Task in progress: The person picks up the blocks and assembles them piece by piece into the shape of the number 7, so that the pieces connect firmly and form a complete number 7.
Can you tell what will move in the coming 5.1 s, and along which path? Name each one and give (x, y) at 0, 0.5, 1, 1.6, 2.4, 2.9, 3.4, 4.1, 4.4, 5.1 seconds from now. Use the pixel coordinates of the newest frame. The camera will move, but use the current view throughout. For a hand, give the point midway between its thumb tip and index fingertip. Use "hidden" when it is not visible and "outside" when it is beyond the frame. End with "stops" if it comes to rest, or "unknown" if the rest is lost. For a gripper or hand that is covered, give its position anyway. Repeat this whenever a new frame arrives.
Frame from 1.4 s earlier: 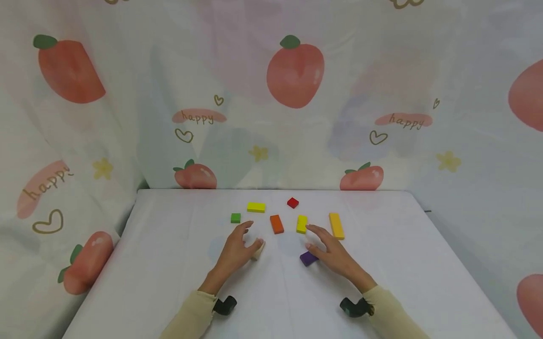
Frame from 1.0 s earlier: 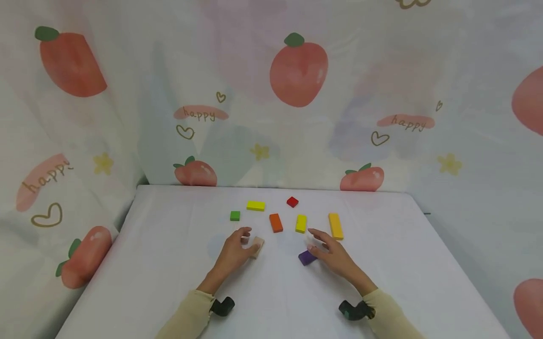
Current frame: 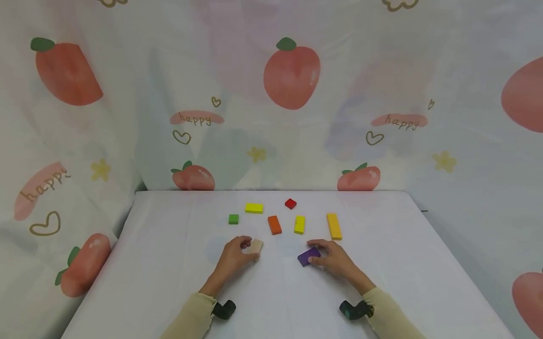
natural wood block: (255, 249) (254, 249) (255, 250) (255, 250) (268, 261) (274, 265) (279, 266) stops
purple block: (309, 256) (309, 256) (309, 257) (314, 253) (308, 250) (302, 249) (297, 248) (294, 252) stops
left hand: (265, 246) (265, 249) (265, 249) (266, 249) (279, 260) (284, 264) (289, 266) stops
right hand: (317, 250) (317, 252) (319, 255) (323, 252) (318, 249) (312, 248) (306, 247) (303, 250) stops

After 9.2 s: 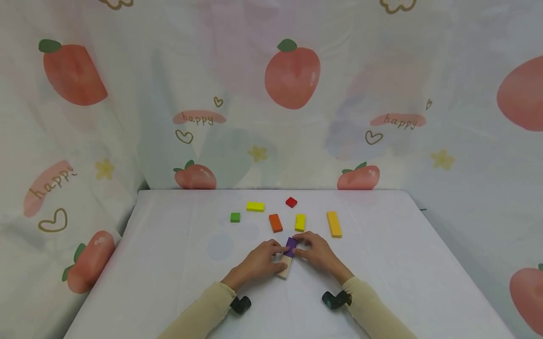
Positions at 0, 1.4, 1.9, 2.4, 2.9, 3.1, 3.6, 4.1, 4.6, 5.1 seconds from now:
right hand: (302, 243) (317, 218) (314, 217) (313, 219) (313, 220) (313, 219) (315, 218) (317, 218) (314, 220) (312, 221)

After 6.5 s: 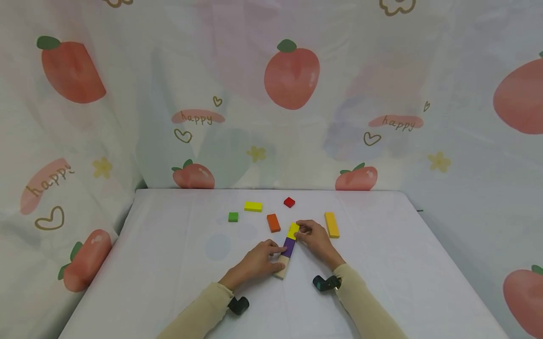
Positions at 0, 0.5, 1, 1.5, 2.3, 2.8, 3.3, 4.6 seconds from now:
left hand: (295, 257) (296, 258) (297, 260) (296, 256) (299, 245) stops
right hand: (306, 228) (305, 228) (305, 231) (305, 231) (305, 231) (307, 228) (314, 216) (342, 213)

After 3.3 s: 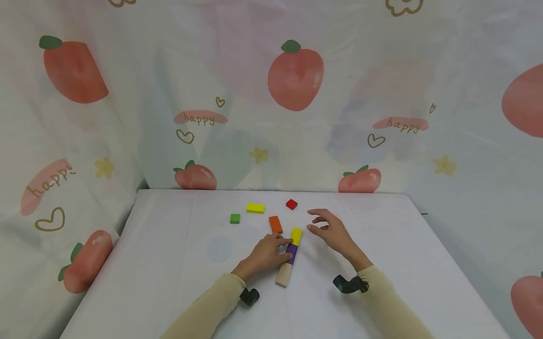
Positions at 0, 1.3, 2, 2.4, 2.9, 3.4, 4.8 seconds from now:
right hand: (317, 218) (345, 216) (346, 219) (344, 220) (343, 221) (342, 222) (341, 225)

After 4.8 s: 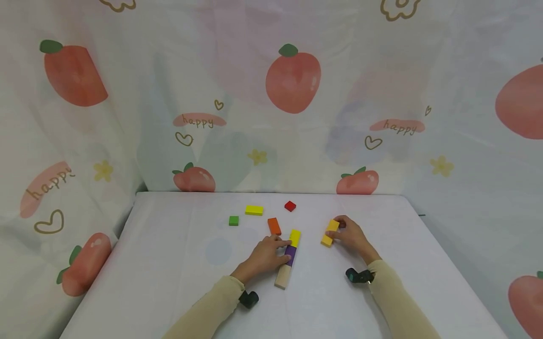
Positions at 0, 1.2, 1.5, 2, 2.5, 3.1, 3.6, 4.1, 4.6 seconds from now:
long amber yellow block: (330, 233) (326, 225) (321, 223) (315, 221) (309, 218) (304, 218) (302, 218) stops
right hand: (340, 226) (337, 217) (332, 214) (326, 213) (321, 210) (316, 209) (313, 210) stops

